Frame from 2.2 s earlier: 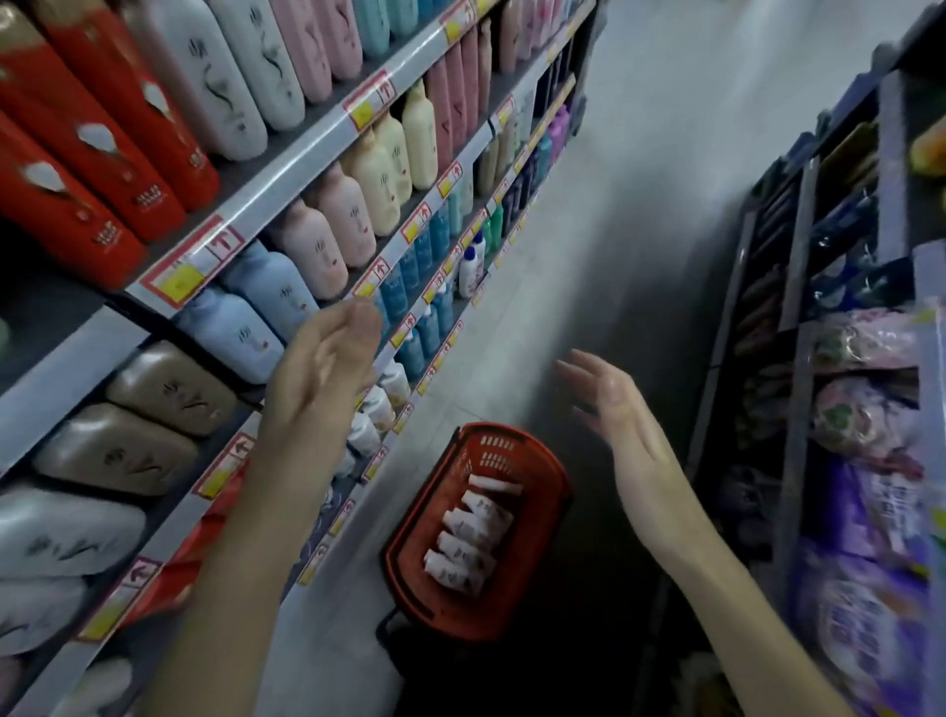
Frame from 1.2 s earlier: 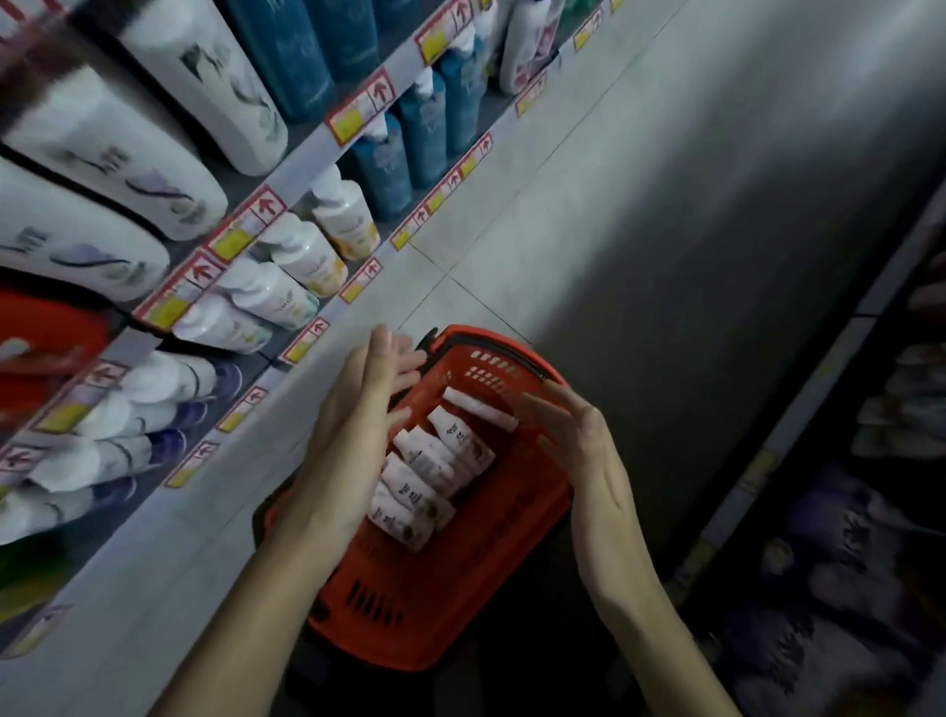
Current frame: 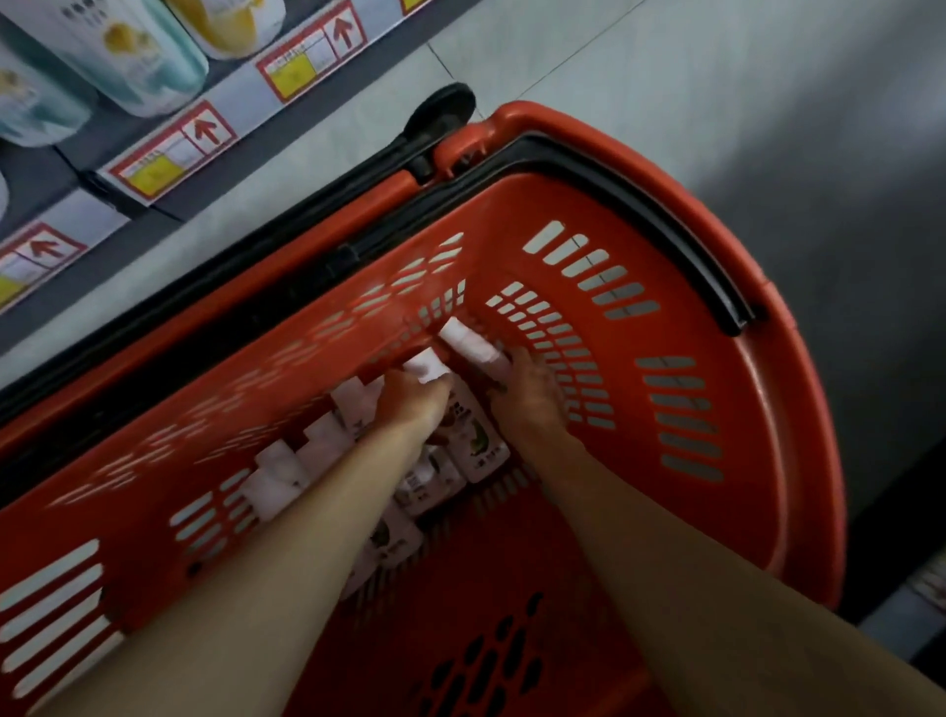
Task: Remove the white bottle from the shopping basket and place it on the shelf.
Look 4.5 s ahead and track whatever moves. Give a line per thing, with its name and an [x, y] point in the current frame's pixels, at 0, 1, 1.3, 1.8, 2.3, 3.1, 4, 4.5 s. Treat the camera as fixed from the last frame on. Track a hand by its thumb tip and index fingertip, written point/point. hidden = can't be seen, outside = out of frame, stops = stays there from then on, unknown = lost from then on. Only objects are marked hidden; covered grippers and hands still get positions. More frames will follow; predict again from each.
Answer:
white Raclen shampoo bottle: [485, 355] [499, 358] [525, 419] hidden hidden hidden hidden hidden
white Raclen shampoo bottle: [458, 418] [459, 407] [430, 459] hidden hidden hidden hidden hidden
left hand: [451, 371]/[425, 375] [472, 378]/[443, 372] [452, 404]/[413, 390] unknown
right hand: [494, 393]/[509, 349] [477, 376]/[502, 359] [489, 419]/[501, 383] unknown

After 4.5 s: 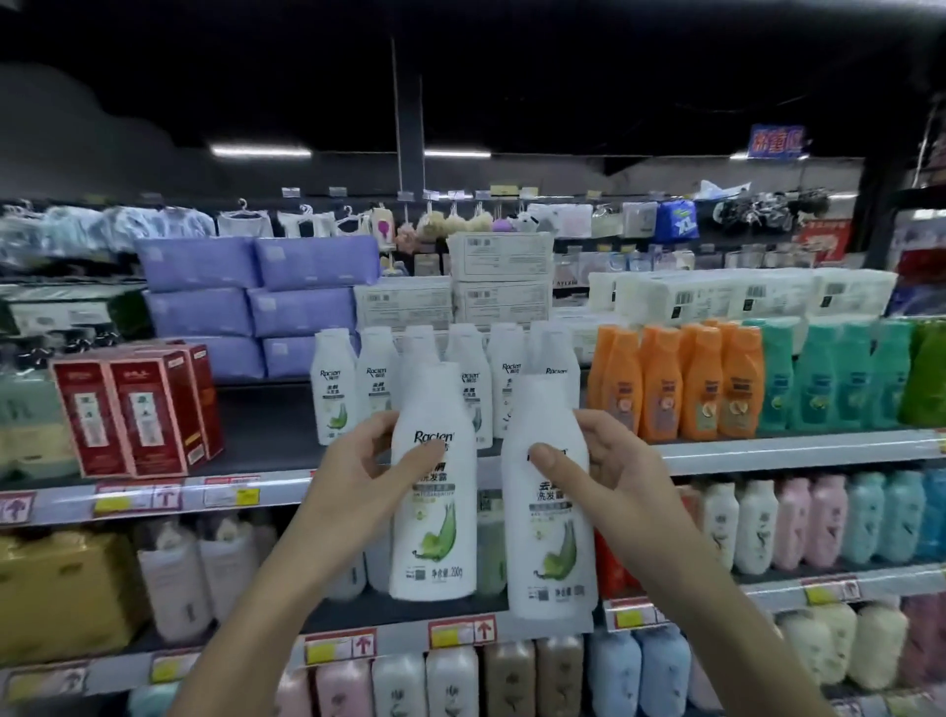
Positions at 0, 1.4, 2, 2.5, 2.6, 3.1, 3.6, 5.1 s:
white Raclen shampoo bottle: [548, 498] [361, 390] [370, 396] [369, 395] [366, 393] [369, 392] [369, 392] hidden
white Raclen shampoo bottle: [435, 482] [309, 391] [322, 397] [322, 398] [317, 395] [321, 398] [321, 398] hidden
left hand: [437, 446]/[438, 421] [311, 381]/[312, 363] [322, 387]/[324, 370] [324, 384]/[316, 366] [316, 369]/[308, 358] [291, 309]/[315, 317] [378, 383]/[450, 374] unknown
right hand: [539, 455]/[538, 424] [342, 356]/[356, 327] [354, 353]/[365, 337] [353, 351]/[366, 325] [352, 337]/[367, 313] [372, 326]/[382, 310] unknown

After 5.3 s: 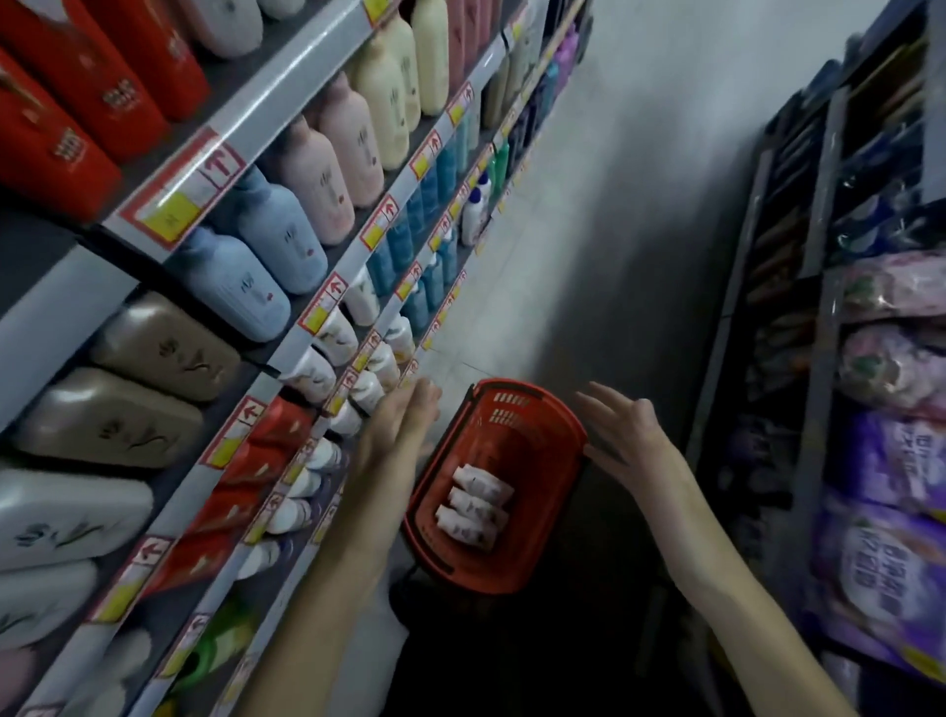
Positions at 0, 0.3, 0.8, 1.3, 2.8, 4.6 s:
white Raclen shampoo bottle: [483, 485] [483, 485] [483, 485] [483, 485] [489, 472] [441, 440]
left hand: [425, 379]/[443, 375] [466, 398]/[465, 406] [481, 422]/[485, 430] [471, 457]/[473, 473] [493, 463]/[487, 464] [434, 427]/[447, 423]
right hand: [613, 401]/[574, 388] [583, 403]/[556, 401] [540, 413]/[525, 414] [502, 442]/[496, 443] [488, 490]/[501, 482] [489, 466]/[496, 460]

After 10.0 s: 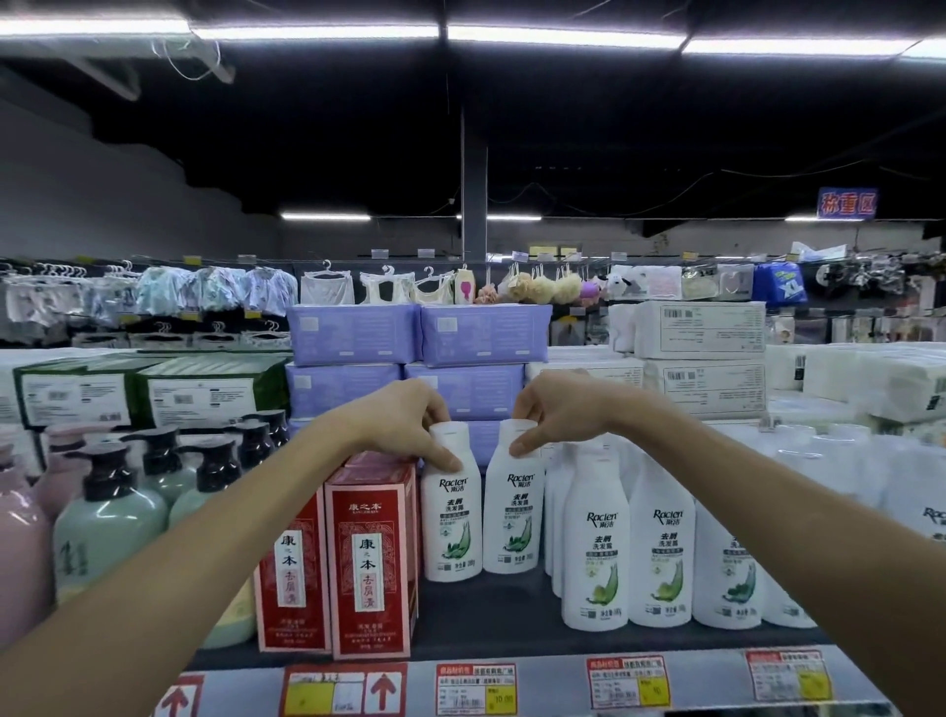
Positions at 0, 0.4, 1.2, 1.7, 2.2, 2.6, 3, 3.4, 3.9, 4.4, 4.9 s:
white Raclen shampoo bottle: [451, 503] [459, 509] [461, 511] [464, 512] [472, 515] [472, 515] hidden hidden hidden hidden hidden
left hand: [458, 469]/[446, 446] [466, 478]/[455, 455] [475, 473]/[467, 449] [474, 447]/[470, 437] [541, 345]/[530, 349] [871, 530]/[734, 438] outside outside outside unknown
right hand: [505, 450]/[527, 437] [506, 454]/[522, 441] [504, 460]/[524, 451] [502, 454]/[509, 429] [587, 390]/[582, 349] outside/[931, 495] unknown

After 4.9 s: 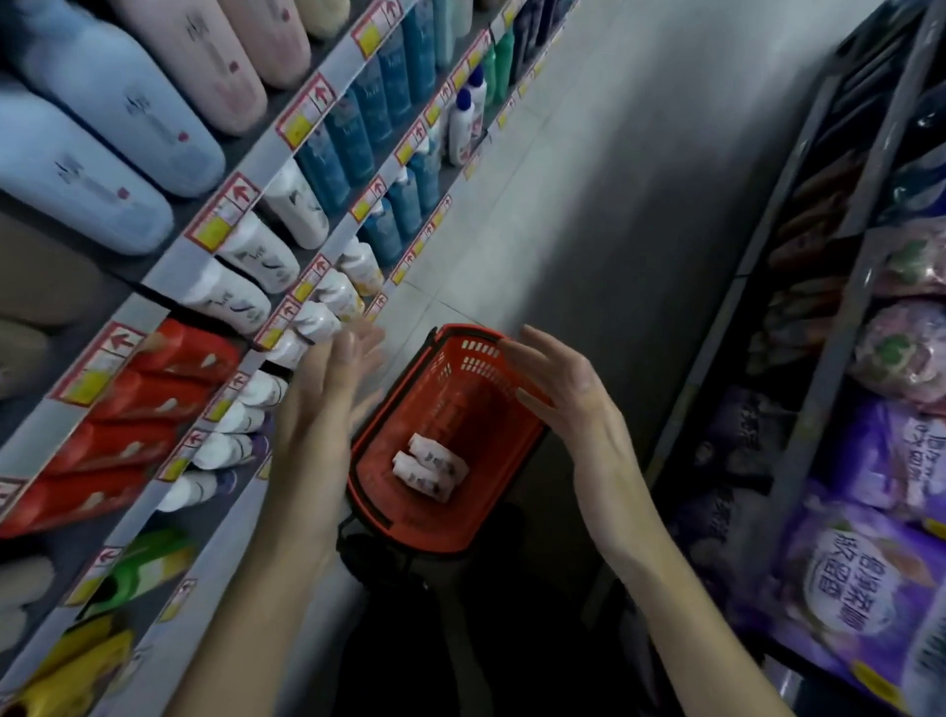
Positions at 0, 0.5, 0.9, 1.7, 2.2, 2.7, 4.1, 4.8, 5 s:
white Raclen shampoo bottle: [438, 457] [438, 457] [438, 457] [431, 453] [428, 453] [441, 449] [436, 388] hidden hidden
white Raclen shampoo bottle: [423, 478] [423, 478] [423, 478] [423, 474] [422, 478] [431, 472] [377, 390] hidden hidden
left hand: [349, 330]/[376, 319] [389, 379]/[400, 383] [406, 425]/[410, 435] [423, 470]/[411, 468] [426, 472]/[427, 472] [438, 469]/[428, 473] [383, 392]/[376, 369] unknown
right hand: [574, 356]/[519, 332] [476, 384]/[460, 377] [448, 416]/[446, 413] [439, 463]/[443, 444] [430, 468]/[441, 450] [438, 459]/[446, 440] [431, 380]/[424, 369] unknown

